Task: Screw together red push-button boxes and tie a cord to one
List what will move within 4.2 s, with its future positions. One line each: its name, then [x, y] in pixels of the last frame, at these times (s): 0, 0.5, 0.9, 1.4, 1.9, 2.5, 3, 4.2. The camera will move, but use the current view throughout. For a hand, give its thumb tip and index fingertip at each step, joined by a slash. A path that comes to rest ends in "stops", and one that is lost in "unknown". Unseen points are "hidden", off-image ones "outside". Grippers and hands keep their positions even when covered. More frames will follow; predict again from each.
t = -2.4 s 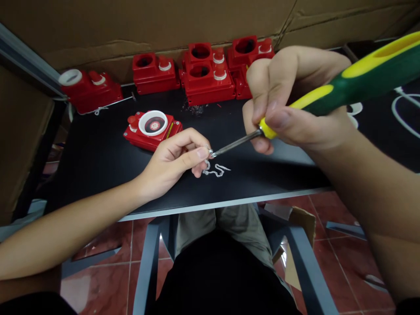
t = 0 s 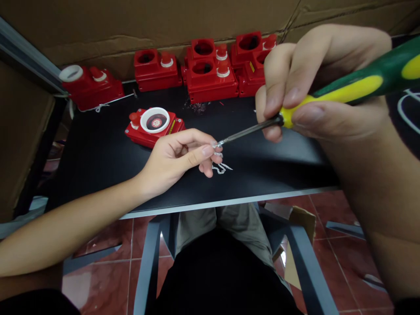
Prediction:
green and yellow screwdriver: [325, 98] [319, 100] [318, 102] [327, 111] [328, 109] [320, 93] [319, 101] [319, 105]
left hand: [231, 150]/[216, 154] [237, 154]/[216, 156] [237, 155]/[217, 160] [233, 156]/[219, 162] [241, 168]/[221, 170] [237, 149]/[220, 158] [236, 153]/[219, 158] [233, 149]/[217, 158]
right hand: [284, 120]/[287, 113] [262, 127]/[270, 122] [266, 130]/[274, 121] [270, 156]/[277, 137] [266, 151]/[262, 140] [257, 129]/[273, 115] [259, 144]/[267, 123] [263, 163]/[262, 138]

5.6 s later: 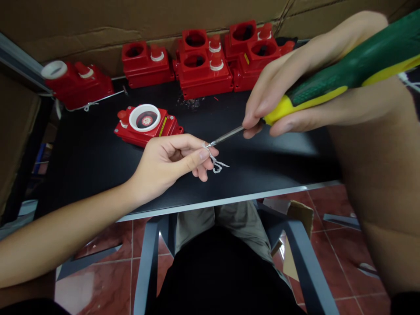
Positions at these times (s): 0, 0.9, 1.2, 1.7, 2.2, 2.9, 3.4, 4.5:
green and yellow screwdriver: [315, 88] [312, 88] [316, 85] [324, 78] [318, 76] [271, 79] [262, 82] [257, 90]
red push-button box with white ring: [147, 126] [147, 126] [147, 126] [147, 126] [147, 126] [153, 120] [154, 116] [158, 116]
white cord with screw at its end: [215, 162] [215, 162] [215, 162] [213, 159] [207, 165] [197, 153] stops
left hand: [227, 154]/[215, 156] [227, 155]/[212, 162] [224, 158]/[213, 158] [222, 167]/[216, 141] [163, 157]/[161, 100] [167, 151]/[150, 106] [168, 155]/[151, 101] [165, 160]/[151, 98]
right hand: [264, 140]/[255, 123] [253, 142]/[255, 129] [255, 140]/[253, 128] [265, 134]/[258, 117] [261, 138]/[245, 117] [238, 107]/[233, 95] [232, 111]/[232, 94] [228, 117]/[227, 103]

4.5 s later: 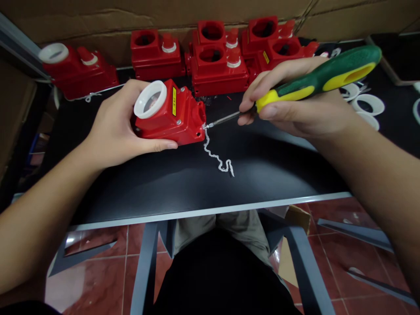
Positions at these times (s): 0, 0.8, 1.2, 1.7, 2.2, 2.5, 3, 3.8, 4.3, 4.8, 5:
green and yellow screwdriver: [295, 91] [297, 90] [296, 90] [297, 85] [294, 87] [297, 85] [310, 77] [301, 85] [284, 92] stops
red push-button box with white ring: [169, 112] [169, 113] [170, 113] [169, 115] [164, 119] [164, 122] [161, 119] [165, 122] [159, 134] [142, 120] hidden
white cord with screw at its end: [215, 157] [214, 157] [215, 156] [217, 159] [208, 162] [205, 164] [206, 159] [207, 160] [210, 167] [204, 164] [203, 167]
left hand: [173, 160]/[160, 92] [171, 159]/[160, 93] [173, 159]/[163, 92] [169, 159]/[157, 93] [172, 152]/[190, 124] [169, 154]/[190, 136] [168, 154]/[183, 118] [171, 156]/[182, 122] [172, 164]/[184, 121] [169, 161]/[171, 119] [169, 157]/[181, 128]
right hand: [258, 119]/[251, 103] [259, 117]/[254, 102] [259, 116]/[252, 103] [272, 101]/[252, 96] [273, 93]/[248, 103] [276, 93]/[255, 100] [290, 82]/[264, 92] [290, 90]/[254, 98] [277, 89]/[244, 106] [280, 90]/[243, 102] [282, 86]/[243, 105]

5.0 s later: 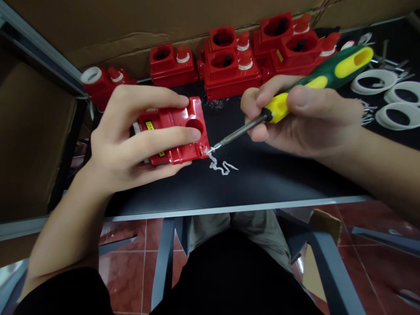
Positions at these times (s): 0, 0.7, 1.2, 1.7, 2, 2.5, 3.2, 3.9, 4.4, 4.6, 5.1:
green and yellow screwdriver: [295, 95] [295, 97] [299, 94] [309, 93] [308, 93] [307, 93] [309, 105] [295, 88] [258, 102] [253, 107] [249, 101]
red push-button box with white ring: [172, 131] [174, 132] [174, 135] [173, 136] [174, 135] [174, 135] [179, 138] [176, 125] [175, 126] [173, 128] [168, 121]
white cord with screw at its end: [217, 166] [218, 167] [220, 166] [217, 166] [218, 165] [219, 163] [218, 160] [212, 157] [211, 157] stops
left hand: [186, 158]/[197, 132] [184, 152]/[204, 146] [185, 162]/[200, 152] [186, 166]/[198, 152] [188, 167]/[201, 147] [186, 164]/[201, 146] [189, 161]/[198, 129] [188, 142]/[183, 97] [184, 145]/[179, 101] [184, 143]/[181, 107] [182, 140]/[170, 97]
right hand: [290, 91]/[254, 108] [286, 94]/[258, 103] [291, 95]/[261, 105] [304, 88]/[272, 102] [300, 89]/[267, 104] [296, 94]/[270, 103] [283, 125]/[284, 91] [266, 105]/[256, 85] [246, 118]/[260, 96] [252, 110]/[257, 99] [255, 105]/[258, 96]

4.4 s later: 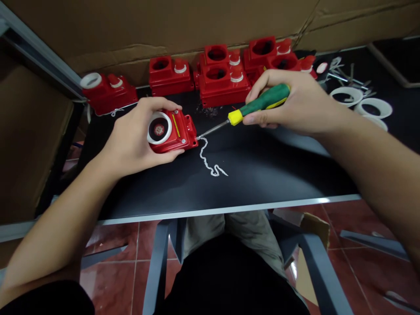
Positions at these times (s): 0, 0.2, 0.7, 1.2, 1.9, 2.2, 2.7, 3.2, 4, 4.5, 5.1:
green and yellow screwdriver: [248, 111] [243, 115] [240, 110] [241, 115] [241, 106] [240, 110] [241, 109] [240, 103] [241, 106] [243, 106] [242, 100]
red push-button box with white ring: [172, 130] [170, 132] [165, 125] [168, 128] [165, 123] [163, 123] [165, 125] [164, 124] [163, 125] [161, 121] [160, 116]
white cord with screw at its end: [205, 161] [205, 162] [204, 159] [205, 160] [205, 157] [204, 157] [204, 157] [203, 156] [203, 156] [202, 153] [201, 150]
left hand: [180, 149]/[176, 108] [180, 147]/[178, 113] [178, 144]/[168, 104] [176, 144]/[173, 108] [176, 143]/[167, 100] [177, 143]/[167, 101] [176, 142]/[170, 105] [172, 139]/[168, 103] [175, 140]/[177, 107] [173, 134]/[175, 109] [167, 134]/[173, 104]
right hand: [237, 125]/[250, 106] [242, 118]/[247, 108] [245, 113]/[248, 106] [251, 87]/[247, 112] [251, 110]/[252, 98] [254, 105]/[256, 108] [252, 112]/[258, 95] [259, 98]/[260, 92] [251, 117]/[257, 95] [259, 100]/[256, 106] [258, 113]/[252, 93]

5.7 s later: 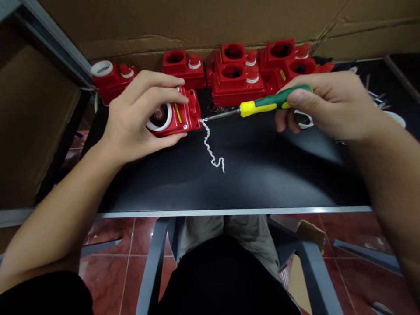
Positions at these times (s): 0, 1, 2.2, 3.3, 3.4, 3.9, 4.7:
green and yellow screwdriver: [260, 105] [263, 99] [263, 108] [255, 119] [255, 120] [254, 116] [249, 127]
red push-button box with white ring: [174, 111] [174, 109] [176, 113] [177, 121] [178, 121] [177, 120] [180, 128]
left hand: [182, 128]/[192, 99] [184, 132]/[185, 96] [186, 133]/[191, 94] [187, 137]/[201, 104] [187, 138]/[204, 103] [185, 138]/[203, 101] [188, 144]/[204, 114]
right hand: [285, 99]/[277, 115] [281, 106]/[273, 97] [274, 116]/[272, 107] [259, 119]/[267, 130] [265, 114]/[268, 131] [260, 134]/[264, 113] [249, 128]/[262, 139]

